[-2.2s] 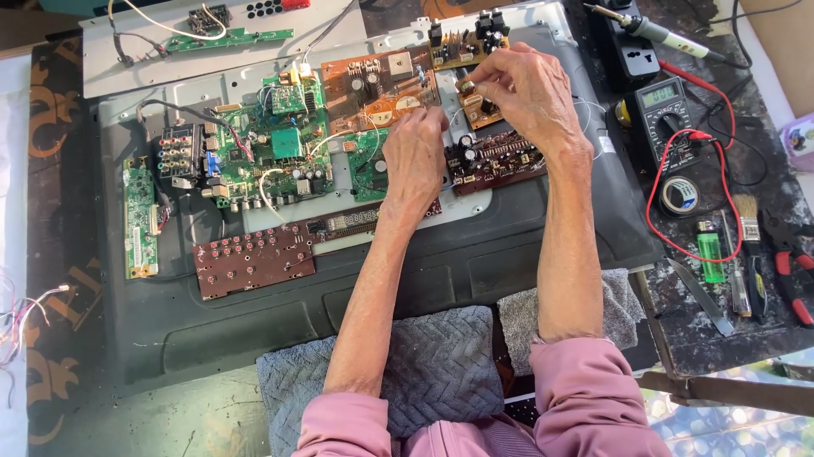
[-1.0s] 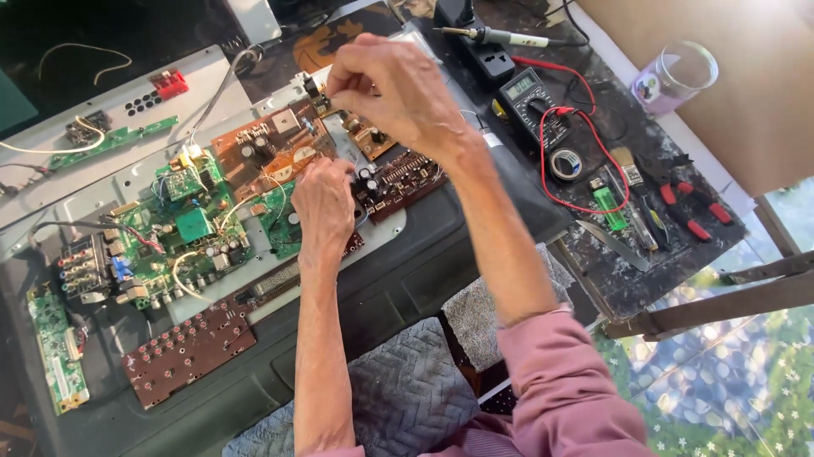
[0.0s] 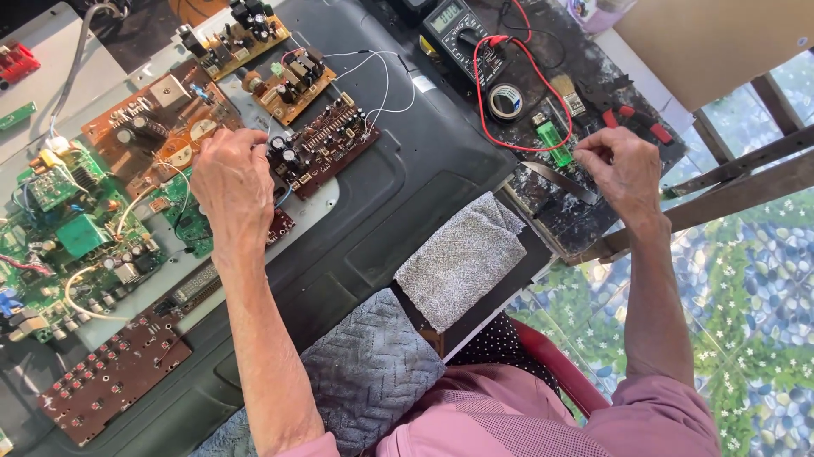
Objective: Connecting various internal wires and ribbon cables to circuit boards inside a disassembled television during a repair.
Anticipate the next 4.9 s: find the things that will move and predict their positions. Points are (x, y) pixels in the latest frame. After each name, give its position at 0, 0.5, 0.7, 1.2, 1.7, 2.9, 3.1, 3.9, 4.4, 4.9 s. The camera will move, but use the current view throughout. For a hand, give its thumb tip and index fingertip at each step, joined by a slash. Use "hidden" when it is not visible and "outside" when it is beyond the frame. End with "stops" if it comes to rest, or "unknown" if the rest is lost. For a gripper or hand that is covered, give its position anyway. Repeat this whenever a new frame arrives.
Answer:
green lighter: (552, 140) (552, 140) (552, 140) (552, 140) (555, 147) (236, 152) (171, 132) (149, 158) (141, 175) (159, 173)
short translucent glue stick: hidden hidden hidden hidden hidden (240, 79) (197, 60) (182, 85) (180, 98) (176, 109)
left hand: (265, 145)/(263, 133) (257, 139)/(262, 132) (257, 139)/(261, 131) (262, 132)/(262, 132) (230, 123)/(231, 117) (254, 142)/(195, 81) (184, 142)/(180, 107) (167, 141)/(190, 130) (154, 151)/(191, 181) (185, 146)/(193, 186)
right hand: (574, 152)/(580, 148) (514, 98)/(524, 95) (497, 97)/(514, 92) (514, 91)/(515, 91) (538, 134)/(544, 113) (227, 111)/(243, 88) (190, 91)/(180, 69) (197, 90)/(192, 74) (195, 99)/(189, 83) (190, 106)/(185, 98)

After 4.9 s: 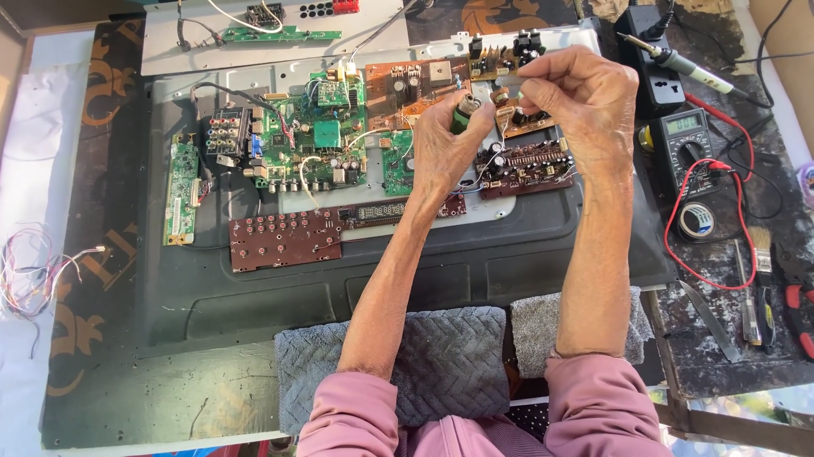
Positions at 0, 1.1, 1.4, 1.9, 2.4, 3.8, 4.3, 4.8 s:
green lighter: (463, 113) (476, 118) (474, 120) (474, 121) (471, 120) (472, 122) (510, 129) (518, 177)
short translucent glue stick: (509, 79) (499, 94) (500, 93) (501, 94) (497, 93) (498, 93) (510, 93) (521, 93)
left hand: (489, 105)/(470, 134) (497, 116)/(482, 139) (499, 116)/(494, 133) (501, 113)/(506, 114) (495, 116)/(487, 135) (496, 119)/(493, 127) (532, 151)/(518, 140) (519, 214)/(541, 213)
right hand: (520, 81)/(520, 75) (508, 89)/(514, 89) (511, 89)/(516, 85) (510, 92)/(515, 80) (508, 80)/(517, 86) (505, 92)/(513, 80) (541, 52)/(543, 72) (537, 71)/(546, 79)

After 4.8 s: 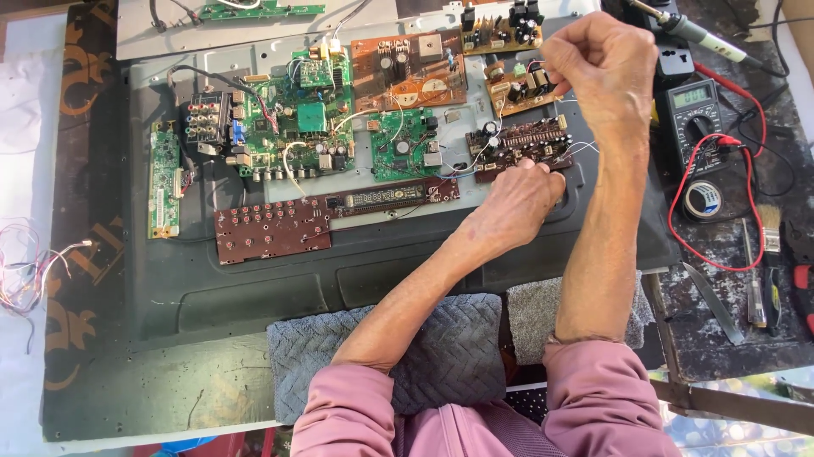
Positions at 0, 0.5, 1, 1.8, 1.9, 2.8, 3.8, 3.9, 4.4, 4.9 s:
green lighter: (516, 161) (523, 201) stops
short translucent glue stick: (518, 69) (528, 68) (516, 74) (501, 85) stops
left hand: (518, 198)/(541, 197) (509, 138)/(502, 104) (472, 120)/(494, 104) (466, 119)/(482, 115) (467, 120)/(482, 114) (468, 116)/(479, 119) (469, 116)/(476, 127) (470, 115)/(477, 124) (468, 117)/(477, 127) (468, 117)/(473, 129)
right hand: (535, 43)/(544, 52) (529, 63)/(534, 65) (522, 69)/(525, 68) (516, 84)/(510, 83) stops

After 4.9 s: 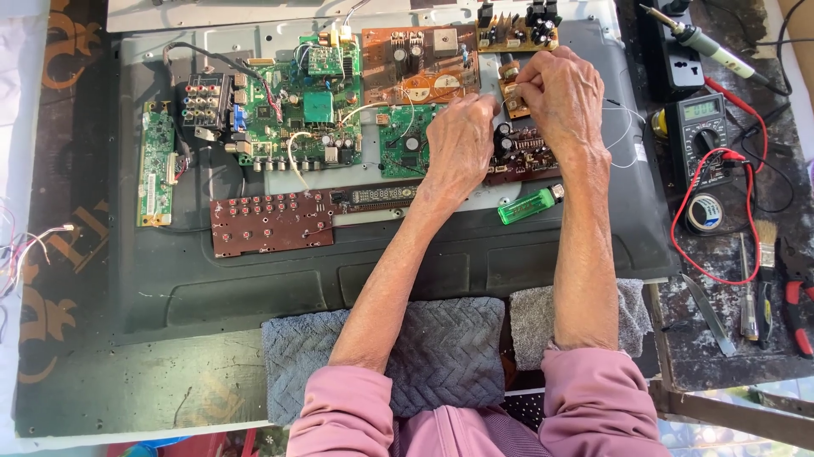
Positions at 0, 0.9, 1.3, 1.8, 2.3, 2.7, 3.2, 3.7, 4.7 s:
left hand: (478, 116)/(484, 129) (471, 126)/(481, 133) (471, 125)/(478, 135) (469, 128)/(477, 135) (476, 124)/(486, 126) (489, 100)/(491, 115) (483, 104)/(482, 120) (485, 103)/(482, 121) (501, 96)/(488, 119)

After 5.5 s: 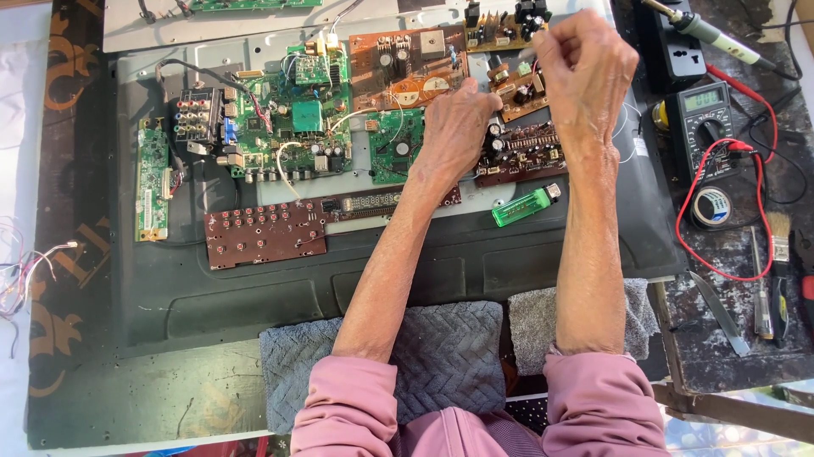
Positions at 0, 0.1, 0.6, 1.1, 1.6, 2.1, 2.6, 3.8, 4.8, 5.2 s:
left hand: (480, 101)/(485, 115) (468, 99)/(479, 118) (488, 63)/(490, 50) (441, 29)/(457, 15) (468, 39)/(485, 26) (476, 43)/(492, 34) (478, 45)/(493, 37) (494, 56)/(503, 45) stops
right hand: (541, 22)/(554, 39) (563, 2)/(569, 28) outside/(619, 7) (528, 56)/(525, 53) (529, 72)/(533, 75) (540, 44)/(540, 81) (539, 70)/(546, 60) (532, 73)/(530, 59) (539, 36)/(535, 57) (528, 56)/(525, 56)

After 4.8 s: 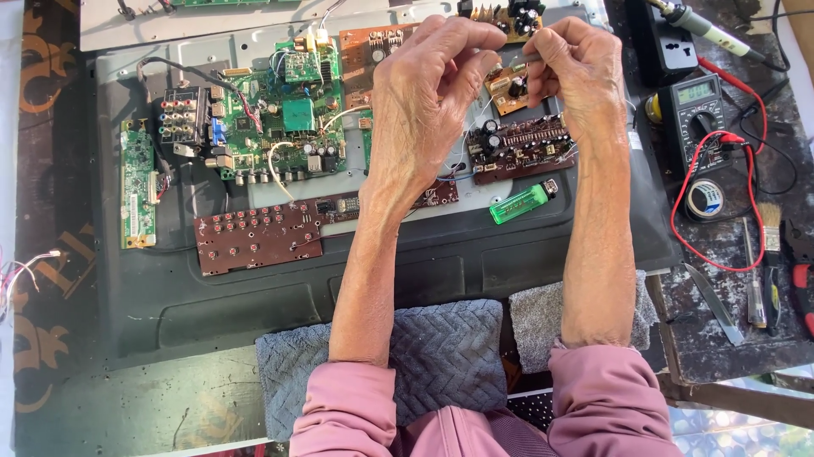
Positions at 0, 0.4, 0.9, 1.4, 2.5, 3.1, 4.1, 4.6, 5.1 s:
thin white wire: (487, 108) (487, 108) (487, 108) hidden hidden (494, 85) (492, 103) (493, 100) (499, 101)
left hand: (493, 56)/(500, 47) (492, 56)/(501, 46) (494, 58)/(502, 47) (502, 67)/(505, 67) (506, 79)/(491, 77) (495, 73)/(486, 70) (492, 68)/(489, 70) (486, 70)/(488, 70) (495, 63)/(492, 61)
right hand: (533, 32)/(528, 53) (522, 52)/(519, 52) (532, 28)/(537, 73) (532, 28)/(539, 76) (508, 49)/(517, 71) (505, 50)/(512, 67) (498, 62)/(503, 64) (496, 63)/(506, 61) (503, 51)/(506, 74)

